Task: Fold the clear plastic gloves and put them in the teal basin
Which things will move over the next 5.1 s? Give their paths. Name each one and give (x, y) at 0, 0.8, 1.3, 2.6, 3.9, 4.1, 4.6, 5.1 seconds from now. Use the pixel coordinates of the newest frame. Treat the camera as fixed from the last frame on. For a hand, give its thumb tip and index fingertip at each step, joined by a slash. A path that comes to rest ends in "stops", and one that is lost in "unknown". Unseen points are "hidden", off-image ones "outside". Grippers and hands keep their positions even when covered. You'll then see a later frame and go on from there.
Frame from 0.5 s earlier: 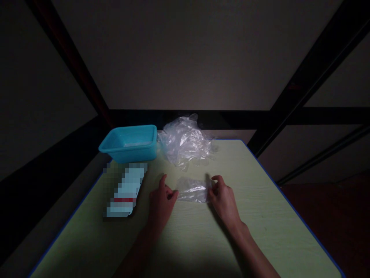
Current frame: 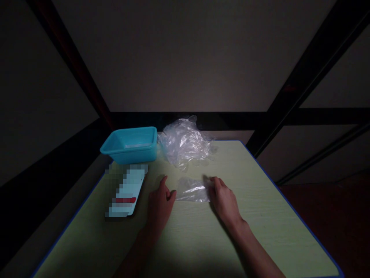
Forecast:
left hand: (172, 191)/(168, 178) (211, 198)/(207, 181) (202, 199)/(192, 179) (178, 199)/(183, 184) (206, 228)/(212, 203) (207, 228)/(213, 203) (206, 229)/(214, 205) (187, 221)/(191, 208)
right hand: (216, 189)/(209, 183) (208, 203)/(201, 183) (201, 201)/(203, 183) (219, 197)/(216, 186) (225, 192)/(219, 182) (226, 194)/(217, 185) (221, 195)/(209, 190) (221, 197)/(209, 186)

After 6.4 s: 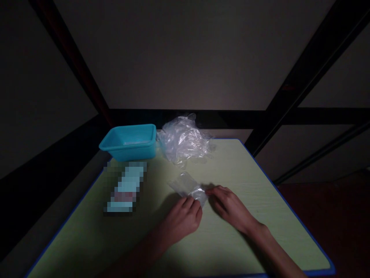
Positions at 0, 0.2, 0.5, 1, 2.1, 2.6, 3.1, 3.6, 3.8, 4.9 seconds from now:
clear plastic glove: (189, 188) (190, 189) (190, 190) (190, 192) (191, 206) (191, 207) (190, 204) (190, 197) (189, 194) (187, 195)
left hand: (196, 210)/(198, 210) (196, 213)/(197, 211) (199, 215)/(199, 209) (198, 215)/(200, 210) (183, 224)/(188, 213) (179, 224)/(189, 215) (179, 218)/(189, 210) (173, 214)/(178, 195) (173, 212)/(175, 192) (176, 210)/(183, 196)
right hand: (215, 199)/(204, 197) (216, 199)/(205, 197) (215, 198)/(204, 197) (204, 201)/(200, 202) (198, 222)/(191, 216) (199, 221)/(192, 214) (203, 214)/(194, 212) (197, 196)/(200, 205) (195, 191)/(198, 199) (198, 193)/(193, 175)

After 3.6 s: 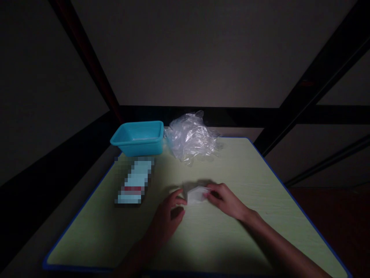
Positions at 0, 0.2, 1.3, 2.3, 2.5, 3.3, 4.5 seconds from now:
left hand: (179, 209)/(184, 191) (179, 207)/(182, 188) (182, 205)/(189, 192) (197, 225)/(196, 193) (196, 225)/(196, 192) (191, 222)/(196, 193) (187, 198)/(195, 197)
right hand: (204, 193)/(207, 202) (202, 189)/(204, 197) (204, 191)/(199, 172) (189, 207)/(189, 184) (188, 210)/(190, 184) (194, 212)/(195, 184) (203, 197)/(196, 198)

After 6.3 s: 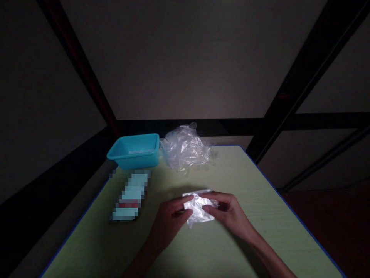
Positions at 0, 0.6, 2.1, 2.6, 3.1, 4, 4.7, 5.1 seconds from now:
clear plastic glove: (199, 208) (198, 206) (203, 185) (189, 203) (188, 208) (184, 186) (187, 170) (186, 171)
left hand: (192, 211)/(196, 198) (192, 213)/(192, 194) (180, 198)/(185, 190) (178, 195)/(185, 195) unknown
right hand: (202, 208)/(197, 197) (202, 209)/(197, 190) (213, 197)/(209, 193) (205, 213)/(197, 196) (193, 208)/(189, 193) (184, 188)/(182, 172) (188, 171)/(186, 159) (187, 171)/(186, 160)

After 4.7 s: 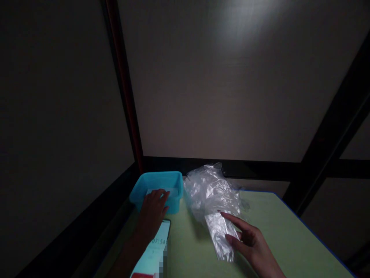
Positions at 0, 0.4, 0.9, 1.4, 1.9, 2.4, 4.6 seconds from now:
clear plastic glove: (222, 234) (221, 235) (216, 232) (190, 202) (171, 195) (170, 195) hidden
left hand: (162, 203)/(170, 194) (158, 202)/(166, 200) (162, 210)/(173, 207) (161, 215)/(170, 211) stops
right hand: (224, 235)/(218, 214) (223, 235)/(218, 215) (218, 231)/(214, 213) (192, 201)/(187, 196) (175, 189)/(164, 178) (173, 190)/(164, 187) unknown

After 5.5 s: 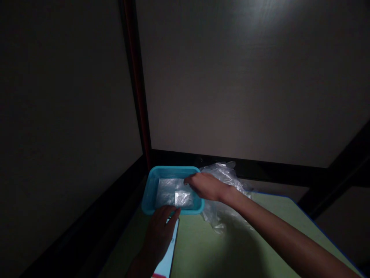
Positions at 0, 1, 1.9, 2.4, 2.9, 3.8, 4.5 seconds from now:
clear plastic glove: (183, 198) (179, 191) stops
clear plastic glove: hidden hidden hidden (234, 221) outside outside outside
left hand: (173, 216)/(181, 211) (166, 198)/(175, 197) (221, 221)/(218, 222) (238, 243)/(229, 242) outside outside outside
right hand: (195, 187)/(185, 187) (252, 222)/(241, 221) (246, 238)/(229, 219) outside outside/(270, 222) outside outside/(223, 246)

